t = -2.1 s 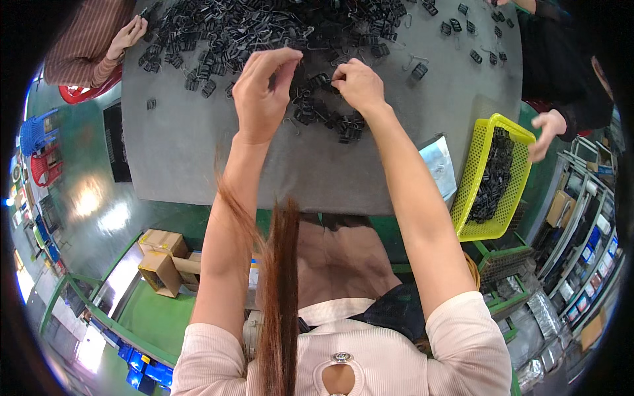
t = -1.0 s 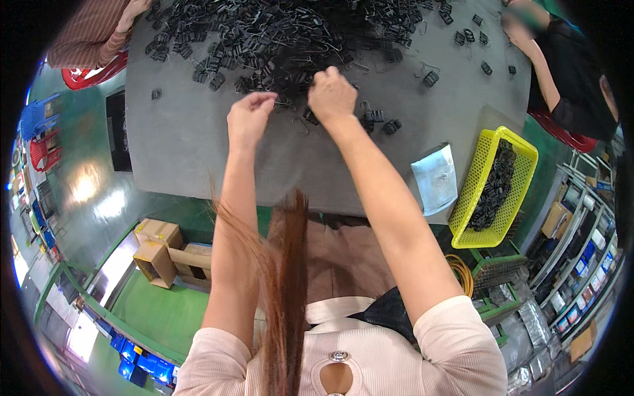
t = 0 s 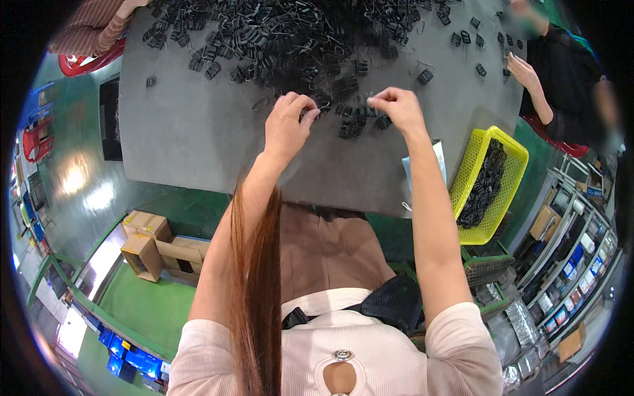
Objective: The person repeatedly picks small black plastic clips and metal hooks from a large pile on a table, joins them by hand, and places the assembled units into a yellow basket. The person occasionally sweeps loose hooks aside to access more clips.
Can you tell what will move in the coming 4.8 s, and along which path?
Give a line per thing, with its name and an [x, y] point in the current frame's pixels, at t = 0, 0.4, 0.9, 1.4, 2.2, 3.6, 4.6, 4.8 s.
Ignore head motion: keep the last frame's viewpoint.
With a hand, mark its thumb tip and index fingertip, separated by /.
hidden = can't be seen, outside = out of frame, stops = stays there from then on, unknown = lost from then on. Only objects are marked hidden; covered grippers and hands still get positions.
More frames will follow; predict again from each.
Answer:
handful of black clips: hidden hidden hidden hidden hidden hidden [379, 143] [358, 129]
handful of black clips: hidden hidden hidden hidden hidden hidden [291, 113] [318, 110]
left hand: [315, 114]/[312, 110] [283, 116]/[287, 105] [337, 124]/[341, 116] [317, 122]/[317, 119] [341, 92]/[335, 76] [378, 106]/[389, 96] [290, 91]/[302, 100] [331, 111]/[319, 110]
right hand: [370, 104]/[375, 100] [323, 89]/[322, 81] [368, 88]/[372, 83] [360, 110]/[364, 106] [354, 70]/[362, 54] [422, 84]/[431, 84] [372, 127]/[368, 122] [355, 131]/[363, 122]

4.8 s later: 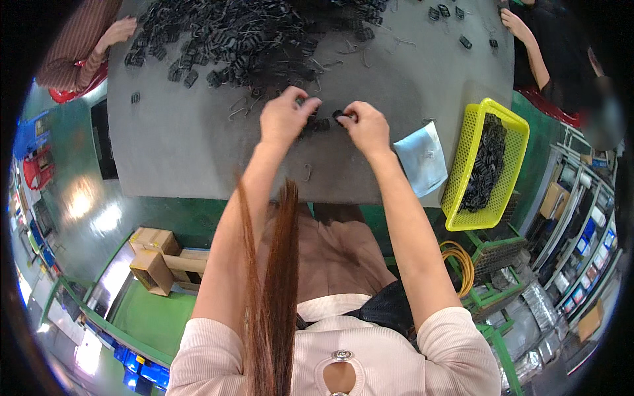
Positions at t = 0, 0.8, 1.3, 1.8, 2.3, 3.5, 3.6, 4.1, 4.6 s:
handful of black clips: [344, 117] [362, 120] [315, 73] [335, 112] [318, 115] [398, 130] [457, 153] hidden hidden
handful of black clips: [299, 102] [282, 109] [280, 111] [279, 112] [278, 113] hidden hidden hidden hidden
left hand: [313, 102]/[302, 103] [294, 107]/[282, 108] [284, 100]/[277, 95] [289, 98]/[282, 89] [287, 109]/[274, 106] [389, 135]/[387, 121] [444, 157]/[441, 143] [393, 130]/[393, 111] [264, 111]/[263, 96]
right hand: [341, 119]/[348, 109] [353, 117]/[348, 116] [311, 81]/[323, 67] [321, 117]/[317, 100] [308, 121]/[321, 99] [393, 131]/[401, 125] [452, 151]/[457, 148] [452, 177]/[460, 169] [398, 151]/[409, 137]

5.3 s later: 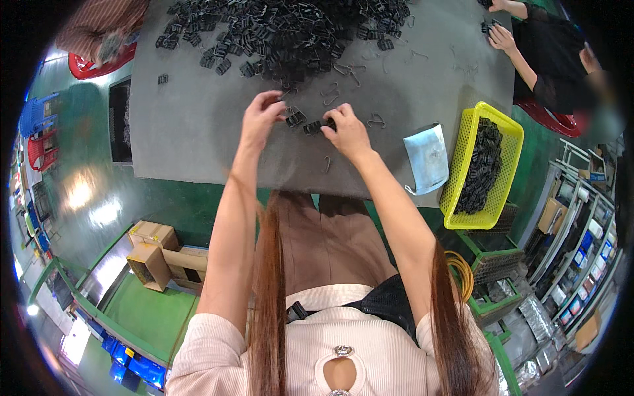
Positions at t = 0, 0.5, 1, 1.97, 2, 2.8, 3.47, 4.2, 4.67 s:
small bunch of black clips: [319, 126] [328, 123] [388, 120] hidden hidden hidden hidden hidden hidden
black plastic clip: [295, 118] [276, 121] hidden hidden hidden hidden hidden hidden hidden
loose metal hooks: [332, 96] [332, 96] [332, 96] [332, 96] [332, 96] [332, 96] [323, 119] [195, 127] [199, 109]
left hand: [281, 102]/[281, 94] [277, 123]/[273, 121] [339, 145]/[329, 116] [378, 78]/[378, 52] [379, 79]/[381, 54] [274, 132]/[251, 117] [369, 135]/[380, 115] [223, 126]/[211, 108] [213, 120]/[215, 100]
right hand: [326, 130]/[328, 119] [324, 121]/[323, 119] [391, 104]/[380, 111] [399, 65]/[412, 49] [400, 61]/[413, 46] [413, 108]/[438, 107] [416, 142]/[428, 124] [423, 143]/[433, 121] [402, 151]/[413, 133]

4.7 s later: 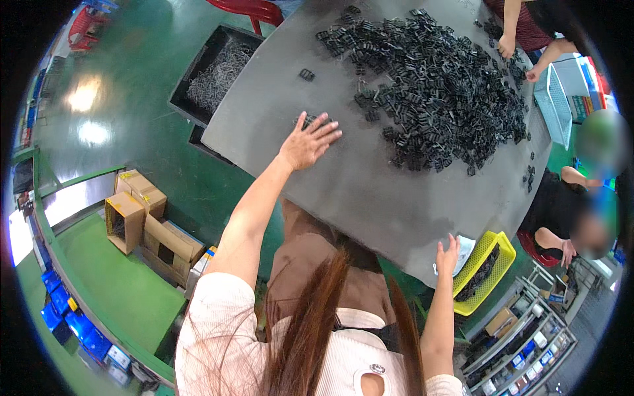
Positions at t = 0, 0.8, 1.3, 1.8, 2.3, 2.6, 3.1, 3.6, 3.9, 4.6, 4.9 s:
left hand: [325, 145]/[339, 131] [249, 92]/[257, 77] [376, 180]/[384, 174] [407, 170]/[413, 164] [419, 158]/[423, 151] [424, 158]/[427, 150] [401, 159]/[399, 153] [408, 161]/[409, 154] [403, 148]/[397, 141] [392, 138]/[394, 137] [386, 167]/[387, 163]
right hand: [439, 244]/[450, 234] [433, 136]/[439, 129] [436, 183]/[438, 180] [422, 202]/[423, 200] [419, 204]/[419, 202] [413, 207]/[413, 204] [423, 197]/[420, 194] [417, 154]/[423, 150] [426, 162]/[429, 156] [428, 190]/[435, 190] [418, 185]/[418, 186]

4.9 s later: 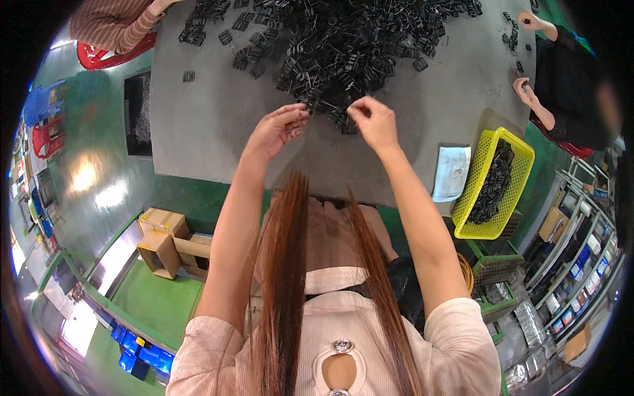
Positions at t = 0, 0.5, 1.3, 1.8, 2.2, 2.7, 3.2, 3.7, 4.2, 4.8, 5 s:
left hand: [295, 112]/[301, 106] [320, 124]/[318, 114] [312, 109]/[306, 105] [305, 111]/[301, 104] [310, 110]/[308, 100] [313, 114]/[314, 111] [305, 82]/[294, 84] [294, 72]/[289, 67] [297, 93]/[291, 90] [272, 92]/[275, 91] [262, 88]/[262, 83]
right hand: [348, 112]/[352, 112] [381, 142]/[387, 139] [378, 125]/[385, 124] [396, 122]/[397, 120] [399, 117]/[397, 107] [368, 99]/[371, 97] [374, 125]/[377, 122] [365, 96]/[370, 93] [381, 106]/[385, 105] [353, 116]/[353, 110] [334, 92]/[335, 86]

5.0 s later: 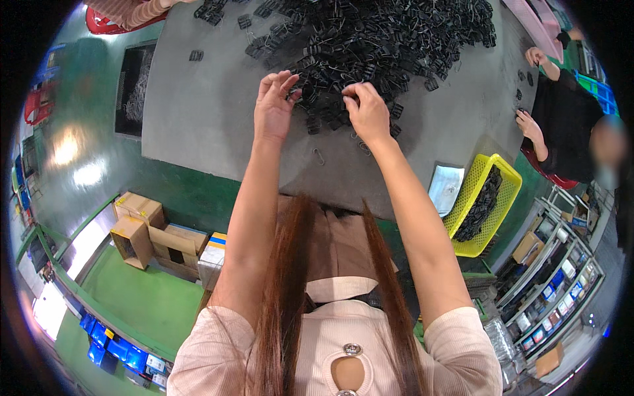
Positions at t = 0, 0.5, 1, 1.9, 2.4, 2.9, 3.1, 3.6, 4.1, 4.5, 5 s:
handful of black clips: hidden hidden hidden hidden hidden hidden hidden [394, 120] [410, 132] [400, 138] [437, 161]
small bunch of black clips: hidden hidden hidden hidden hidden hidden hidden [334, 97] [341, 108] [347, 118] [355, 130]
left hand: [277, 81]/[277, 76] [297, 80]/[295, 71] [286, 75]/[285, 70] [339, 131]/[338, 110] [337, 107]/[338, 107] [340, 109]/[351, 96] [329, 102]/[344, 89] [343, 102]/[331, 91] [380, 112]/[370, 97] [375, 115]/[362, 104] [378, 119]/[374, 118]
right hand: [347, 98]/[349, 92] [349, 80]/[353, 74] [368, 119]/[370, 114] [413, 122]/[406, 117] [398, 111]/[402, 113] [380, 103]/[388, 106] [382, 101]/[389, 96] [385, 122]/[391, 119] [410, 116]/[405, 109] [393, 137]/[407, 139] [443, 154]/[435, 150]

